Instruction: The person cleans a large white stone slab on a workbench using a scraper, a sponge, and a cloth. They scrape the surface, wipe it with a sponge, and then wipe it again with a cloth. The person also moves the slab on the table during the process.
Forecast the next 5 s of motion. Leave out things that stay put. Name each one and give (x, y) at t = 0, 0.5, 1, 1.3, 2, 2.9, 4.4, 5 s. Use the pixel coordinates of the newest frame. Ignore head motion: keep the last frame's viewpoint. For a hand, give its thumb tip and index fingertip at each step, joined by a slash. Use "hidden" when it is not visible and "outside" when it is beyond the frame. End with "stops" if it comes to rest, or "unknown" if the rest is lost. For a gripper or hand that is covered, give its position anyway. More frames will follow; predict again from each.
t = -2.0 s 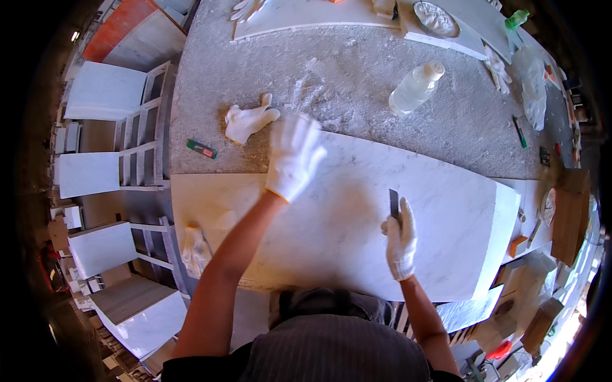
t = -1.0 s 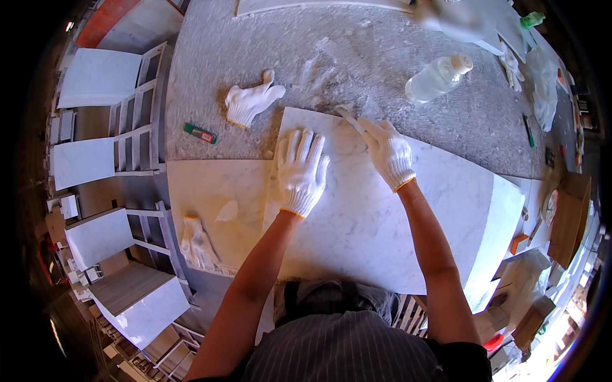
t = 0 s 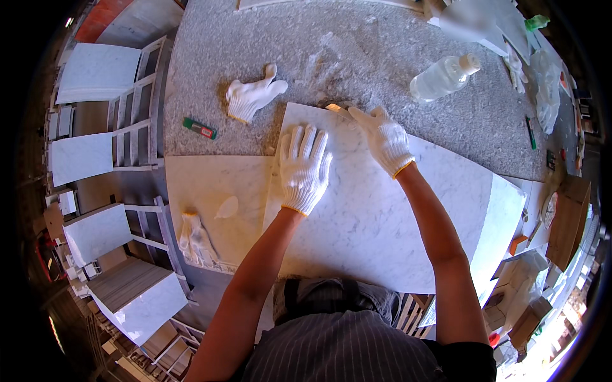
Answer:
right hand: (363, 125)/(355, 110) (361, 127)/(352, 110) (359, 127)/(352, 115) (355, 131)/(348, 120) (361, 130)/(348, 118) (359, 123)/(346, 113) (363, 129)/(351, 116) (364, 122)/(352, 110)

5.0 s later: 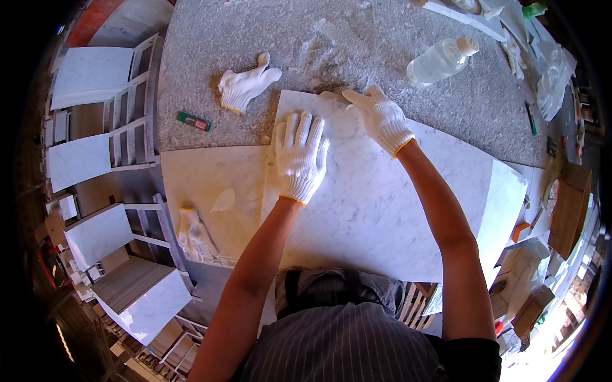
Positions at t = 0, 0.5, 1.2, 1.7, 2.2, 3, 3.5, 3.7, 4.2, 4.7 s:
metal scraper blade: (335, 97) (330, 102) (331, 103) (336, 101) (348, 120) (378, 184) (410, 188) (409, 189) (408, 184) (362, 119)
right hand: (361, 108)/(349, 96) (357, 111)/(345, 99) (358, 114)/(344, 102) (360, 113)/(350, 100) (364, 147)/(358, 127) (386, 206)/(386, 195) (412, 199)/(414, 193) (413, 199)/(415, 195) (410, 195)/(414, 187) (366, 142)/(374, 121)

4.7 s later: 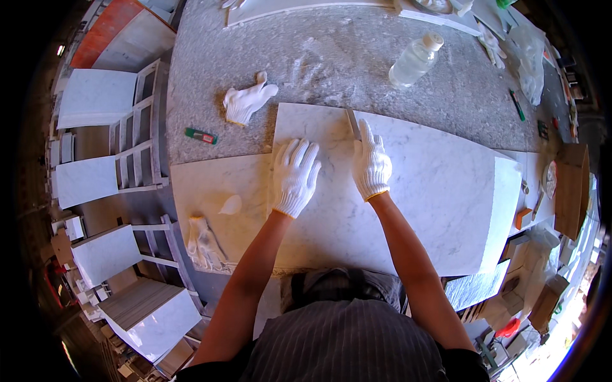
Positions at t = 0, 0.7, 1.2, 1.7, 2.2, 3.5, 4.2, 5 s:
metal scraper blade: (353, 124) (346, 116) (343, 117) (347, 119) (340, 111) (343, 111) (338, 108) (337, 113)
right hand: (358, 144)/(364, 125) (346, 138)/(352, 113) (343, 135)/(346, 108) (347, 137)/(348, 114) (346, 130)/(346, 109) (346, 127)/(344, 106) (344, 127)/(342, 106) (347, 130)/(344, 112)

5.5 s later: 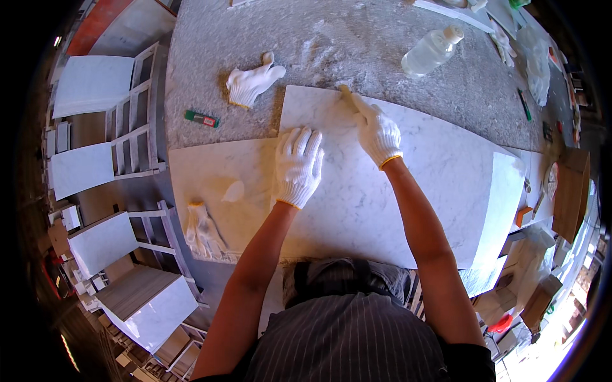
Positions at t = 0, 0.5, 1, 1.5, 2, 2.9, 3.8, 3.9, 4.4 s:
metal scraper blade: (347, 97) (346, 101) (391, 122) (420, 163) (417, 160) (421, 162) (432, 174) (433, 175) (439, 182)
left hand: (321, 150)/(317, 135) (319, 152)/(317, 135) (373, 196)/(381, 179) (372, 145)/(372, 125) (354, 127)/(355, 104) (358, 127)/(355, 113) (364, 210)/(364, 190) (363, 213)/(364, 196) (357, 226)/(360, 206)
right hand: (362, 116)/(355, 95) (359, 110)/(346, 94) (398, 141)/(400, 123) (418, 180)/(412, 183) (417, 179)/(409, 181) (415, 179)/(409, 180) (393, 224)/(382, 218) (385, 227)/(378, 222) (430, 197)/(427, 193)

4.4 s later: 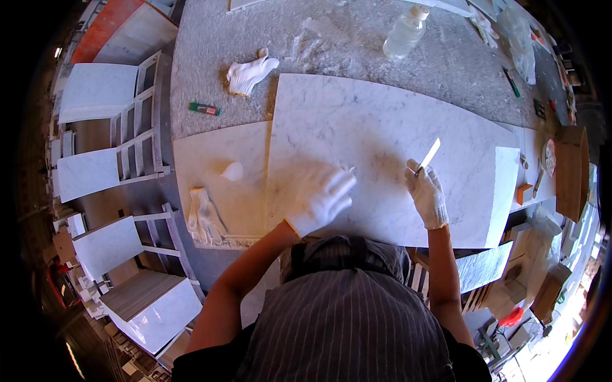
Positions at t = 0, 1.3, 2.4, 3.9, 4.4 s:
left hand: (350, 201)/(352, 181) (355, 135)/(356, 115) (336, 113)/(332, 94) (344, 102)/(343, 82) (342, 108)/(339, 90)

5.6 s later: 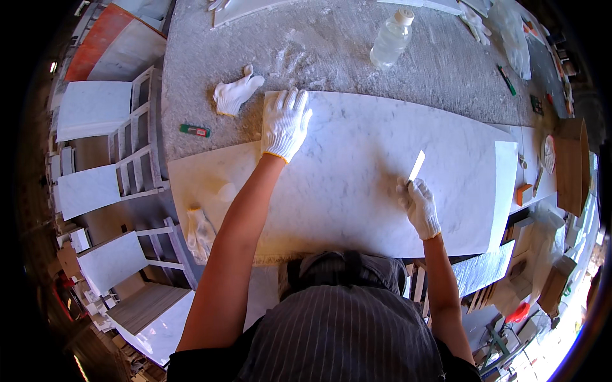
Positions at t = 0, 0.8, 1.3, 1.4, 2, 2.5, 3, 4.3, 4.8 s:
metal scraper blade: (417, 167) (419, 166) (417, 165) (416, 165) (416, 159) (416, 158) (417, 160) (454, 236) (450, 231)
large white marble slab: (370, 172) (370, 172) (370, 172) (370, 172) (370, 172) (370, 172) (365, 178) (384, 178) (390, 180)
left hand: (310, 111)/(304, 92) (348, 173)/(352, 154) (356, 206)/(359, 181) (359, 223)/(364, 199) (299, 185)/(286, 164) (289, 200)/(276, 182) (290, 259)/(287, 246) (287, 241)/(288, 236) (288, 240)/(289, 232)
right hand: (412, 183)/(408, 183) (413, 183)/(408, 182) (413, 183)/(409, 181) (412, 181)/(408, 180) (413, 176)/(409, 174) (413, 175)/(411, 175) (414, 174)/(411, 175) (447, 245)/(441, 241) (443, 242)/(438, 240)

